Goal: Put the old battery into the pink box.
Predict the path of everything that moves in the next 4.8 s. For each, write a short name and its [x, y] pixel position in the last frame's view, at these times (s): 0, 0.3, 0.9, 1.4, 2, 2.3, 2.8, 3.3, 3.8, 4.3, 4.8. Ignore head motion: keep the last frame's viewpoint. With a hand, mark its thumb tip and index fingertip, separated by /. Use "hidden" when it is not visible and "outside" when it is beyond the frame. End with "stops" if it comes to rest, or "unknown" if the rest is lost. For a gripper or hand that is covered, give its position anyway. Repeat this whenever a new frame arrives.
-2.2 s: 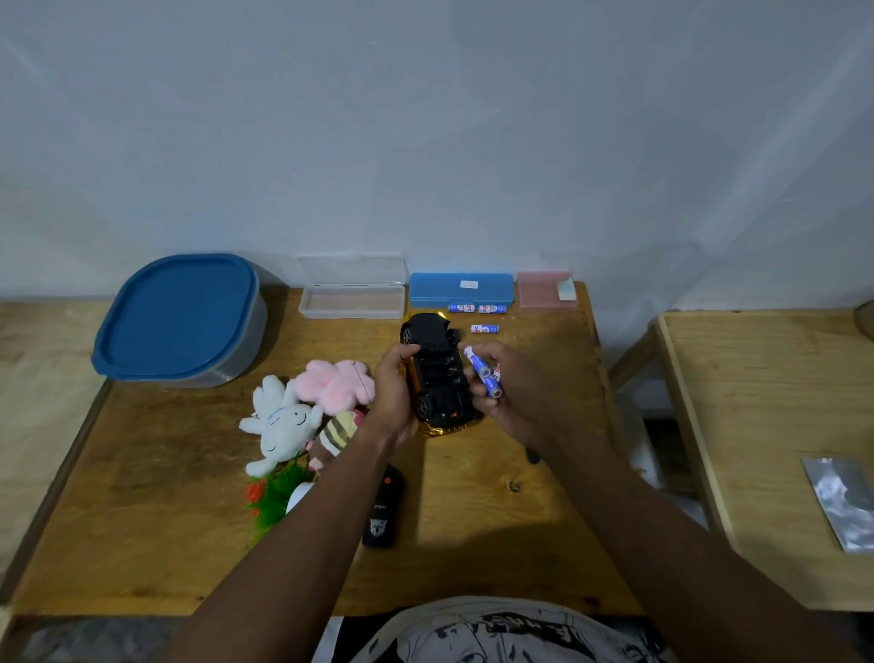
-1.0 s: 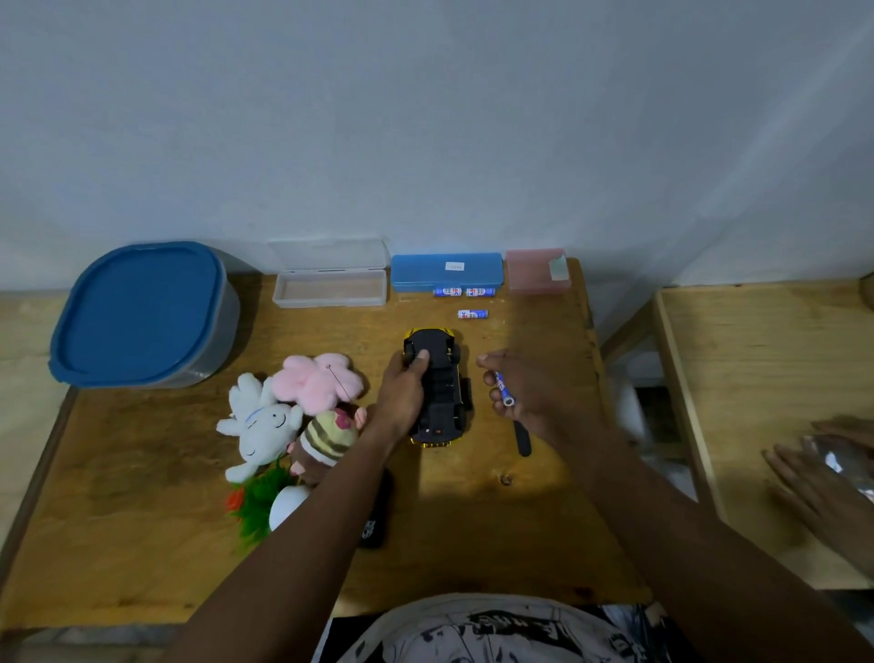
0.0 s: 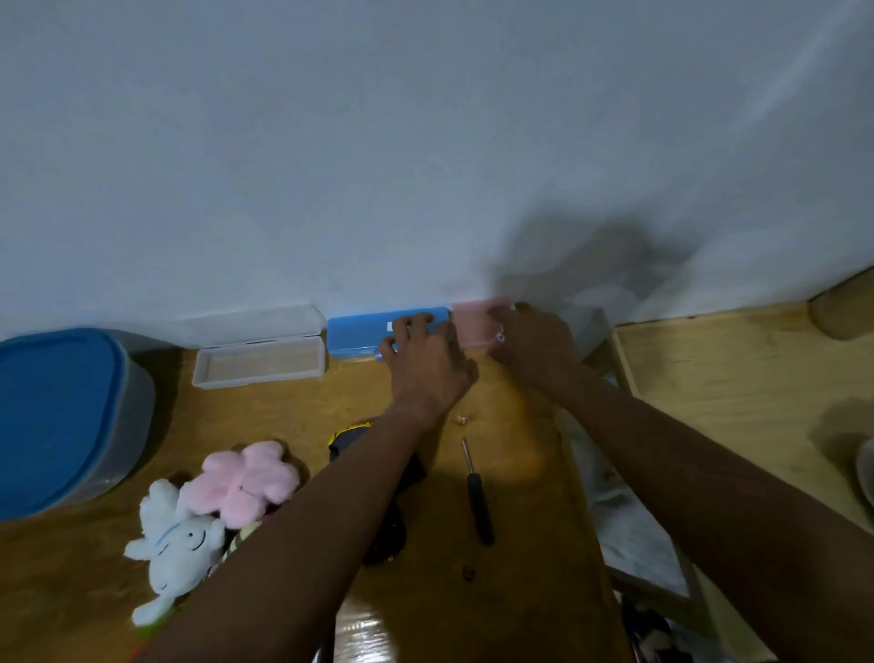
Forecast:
bunch of blue and white batteries: [500, 334] [490, 337] [504, 304] [495, 313] [495, 336] [490, 335] [482, 332] [483, 325] stops
left hand: [465, 357]/[448, 327] [465, 349]/[448, 310] [474, 351]/[446, 307] [468, 343]/[463, 347] [465, 344]/[463, 342] [472, 347]/[467, 350] [472, 347]/[466, 345] [466, 345]/[463, 352] [474, 342]/[457, 298] [465, 333]/[466, 322] [474, 371]/[471, 326]
right hand: [491, 347]/[491, 316] [492, 334]/[494, 314] [501, 305]/[502, 298] [490, 313]/[497, 306] [493, 340]/[495, 326] [472, 328]/[470, 315] [469, 346]/[462, 319] [521, 311]/[529, 300] [496, 311]/[513, 286] [491, 334]/[484, 311] [491, 334]/[485, 311]

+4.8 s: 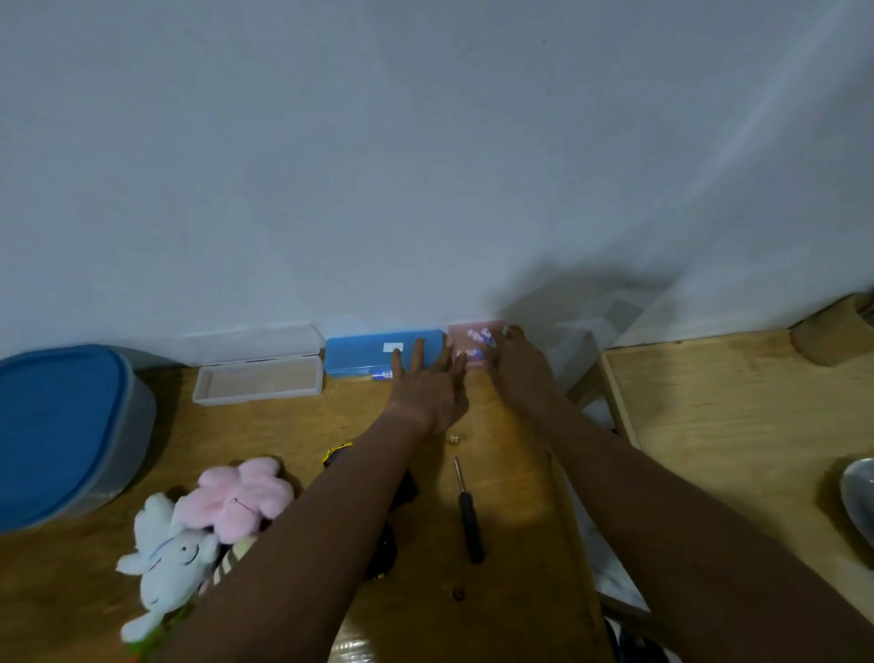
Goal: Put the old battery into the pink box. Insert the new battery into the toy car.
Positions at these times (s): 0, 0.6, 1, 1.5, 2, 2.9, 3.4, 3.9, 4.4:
black and yellow toy car: [373, 526] [373, 526] [364, 510] [358, 478] [357, 452] [344, 459] [347, 471] [342, 465] [341, 451]
blue and white AA battery: hidden [417, 397] [417, 397] [417, 397] [413, 405] [402, 422] [347, 487] [340, 486] [341, 468]
left hand: [467, 392]/[464, 348] [427, 402]/[419, 363] [350, 492]/[306, 452] [326, 457]/[359, 456] [316, 440]/[354, 434] [310, 437]/[356, 437] [310, 454]/[361, 447] [302, 447]/[361, 442] [308, 425]/[356, 421]
right hand: [483, 357]/[478, 334] [468, 375]/[466, 354] [372, 484]/[381, 496] [371, 469]/[371, 471] [359, 410]/[360, 392] [398, 425]/[402, 408] [347, 497]/[357, 477] [348, 497]/[357, 465] [348, 479]/[364, 449]

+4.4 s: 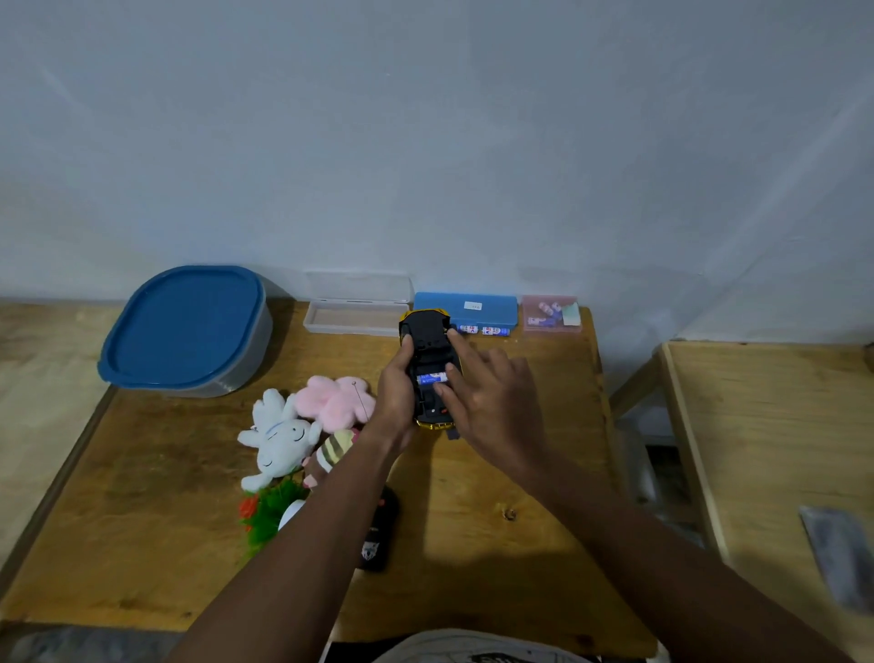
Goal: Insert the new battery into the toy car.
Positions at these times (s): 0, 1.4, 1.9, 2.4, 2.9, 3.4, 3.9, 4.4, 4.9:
black and yellow toy car: [430, 369] [437, 364] [439, 363] [446, 354] [449, 347] [434, 349] [430, 354] stops
blue and white AA battery: [433, 377] [438, 374] [439, 374] [443, 367] [447, 361] [435, 357] [431, 363] stops
blue and white AA battery: [496, 331] [481, 335] [440, 356] [451, 355] [451, 349] [433, 351] [430, 357] stops
left hand: [411, 339]/[447, 346] [419, 335]/[451, 348] [424, 334]/[452, 343] [423, 331]/[454, 336] [422, 324]/[452, 325] [413, 322]/[448, 328] [410, 326]/[442, 337] stops
right hand: [444, 378]/[455, 363] [482, 333]/[478, 332] [441, 356]/[437, 338] [436, 350]/[449, 333] [437, 344]/[474, 322] [473, 333]/[472, 323] [472, 343]/[473, 331] [466, 343]/[466, 331] [471, 337]/[470, 330]

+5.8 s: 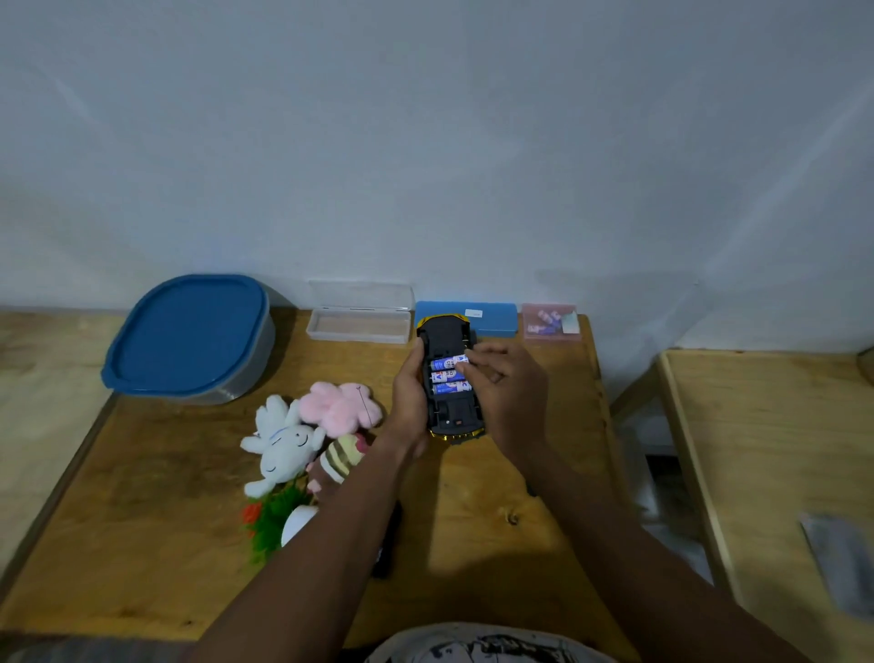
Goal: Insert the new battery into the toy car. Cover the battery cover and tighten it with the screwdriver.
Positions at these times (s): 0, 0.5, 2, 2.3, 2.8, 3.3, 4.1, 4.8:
black and yellow toy car: [449, 377] [441, 394] [447, 420] [451, 419] [451, 418] [453, 413] [453, 424] [458, 439]
blue and white AA battery: [452, 387] [440, 405] [447, 435] hidden hidden hidden hidden hidden
blue and white AA battery: [449, 376] [438, 394] hidden hidden hidden hidden hidden hidden
blue and white AA battery: [449, 362] [439, 384] hidden hidden hidden hidden hidden hidden
black battery cover: hidden hidden [449, 415] [452, 417] [453, 417] [452, 412] [453, 424] [457, 441]
left hand: [424, 343]/[465, 351] [418, 360]/[457, 370] [426, 378]/[463, 393] [429, 377]/[466, 394] [428, 376]/[464, 388] [444, 380]/[473, 387] [449, 400]/[461, 407] [452, 415]/[464, 416]
right hand: [462, 364]/[469, 351] [456, 393]/[457, 380] [464, 407]/[455, 395] [464, 408]/[456, 397] [464, 409]/[455, 398] [464, 408]/[481, 385] [531, 407]/[527, 397] [515, 445]/[517, 437]

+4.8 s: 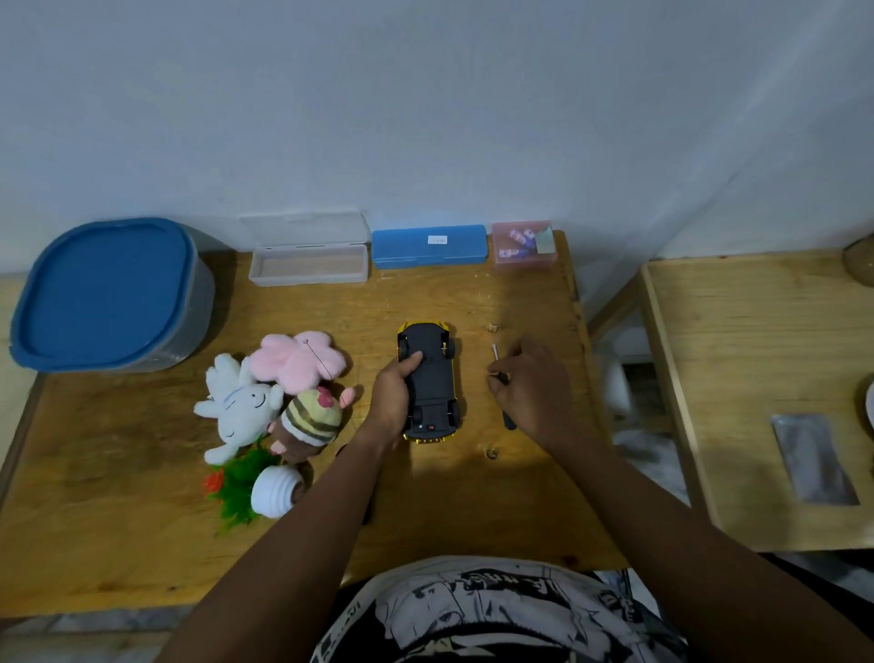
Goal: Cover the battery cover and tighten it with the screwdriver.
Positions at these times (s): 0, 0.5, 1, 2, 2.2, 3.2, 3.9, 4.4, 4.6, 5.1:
right hand: [490, 381]/[492, 371] [491, 379]/[490, 383] [488, 380]/[487, 383] [490, 377]/[490, 371] [489, 379]/[487, 380] [493, 360]/[492, 360] [492, 380]/[493, 385] [456, 361]/[457, 361] [442, 365]/[444, 363] [439, 368]/[440, 361]

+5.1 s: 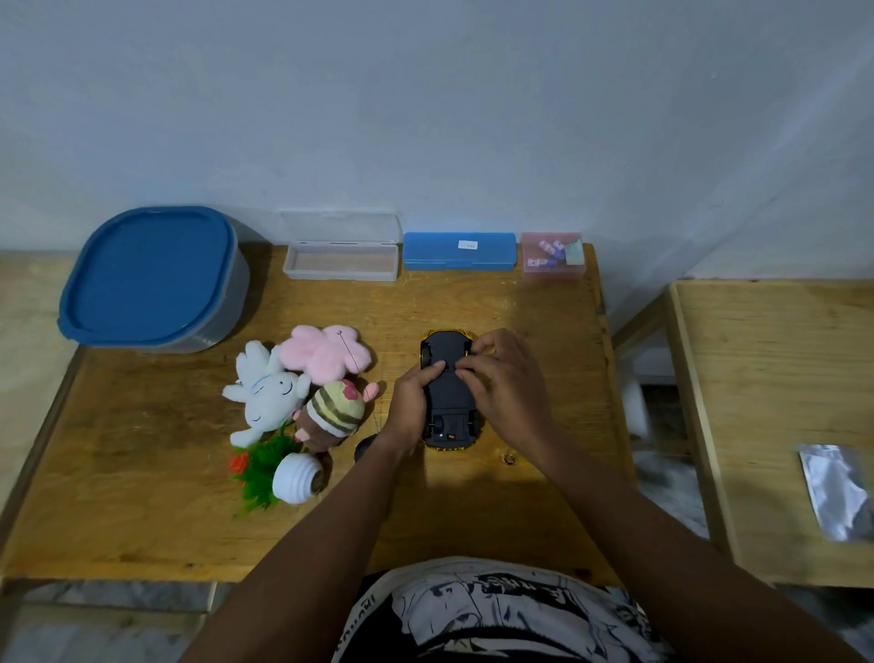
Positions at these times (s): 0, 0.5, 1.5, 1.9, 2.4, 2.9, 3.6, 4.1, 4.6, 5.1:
black-handled screwdriver: [541, 402] [541, 402] [541, 402] [536, 397] [531, 393] [498, 402] [491, 401] [492, 399] [497, 398] [485, 399]
right hand: [464, 370]/[465, 363] [460, 366]/[462, 362] [460, 366]/[483, 350] [489, 362]/[501, 345] [511, 384]/[519, 369] [475, 363]/[473, 362] [478, 368]/[471, 372] [479, 369]/[475, 378] [489, 359]/[482, 355] [481, 341]/[499, 350]

